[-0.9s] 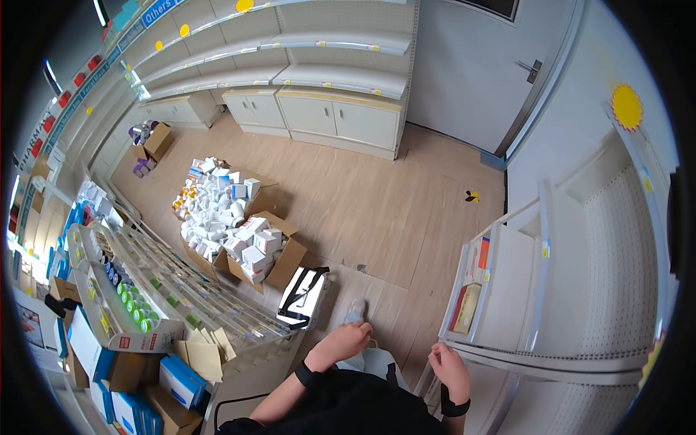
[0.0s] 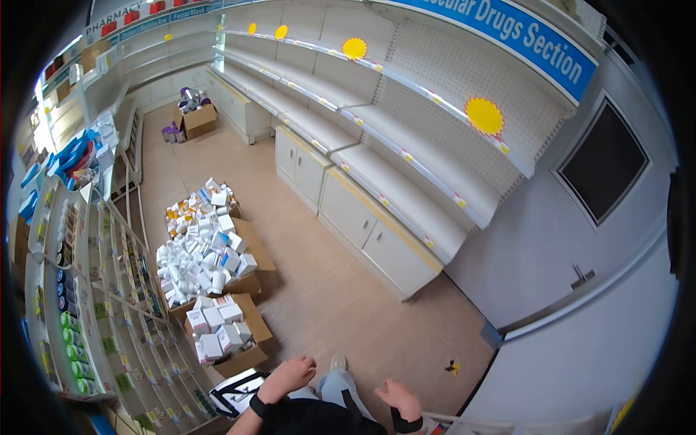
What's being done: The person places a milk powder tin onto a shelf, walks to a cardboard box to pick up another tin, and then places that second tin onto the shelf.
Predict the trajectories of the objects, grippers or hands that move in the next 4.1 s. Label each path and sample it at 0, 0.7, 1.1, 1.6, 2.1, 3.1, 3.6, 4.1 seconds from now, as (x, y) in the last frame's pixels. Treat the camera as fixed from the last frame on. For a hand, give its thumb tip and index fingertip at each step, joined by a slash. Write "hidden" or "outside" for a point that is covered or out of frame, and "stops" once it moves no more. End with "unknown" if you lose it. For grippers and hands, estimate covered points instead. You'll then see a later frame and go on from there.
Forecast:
left hand: (314, 372)/(313, 367) (350, 231)/(345, 232) (323, 203)/(317, 206) (281, 147)/(277, 149) (264, 122)/(261, 126) unknown
right hand: (375, 390)/(385, 383) (402, 248)/(407, 247) (376, 227)/(379, 227) (319, 143)/(323, 144) (295, 122)/(296, 125) unknown

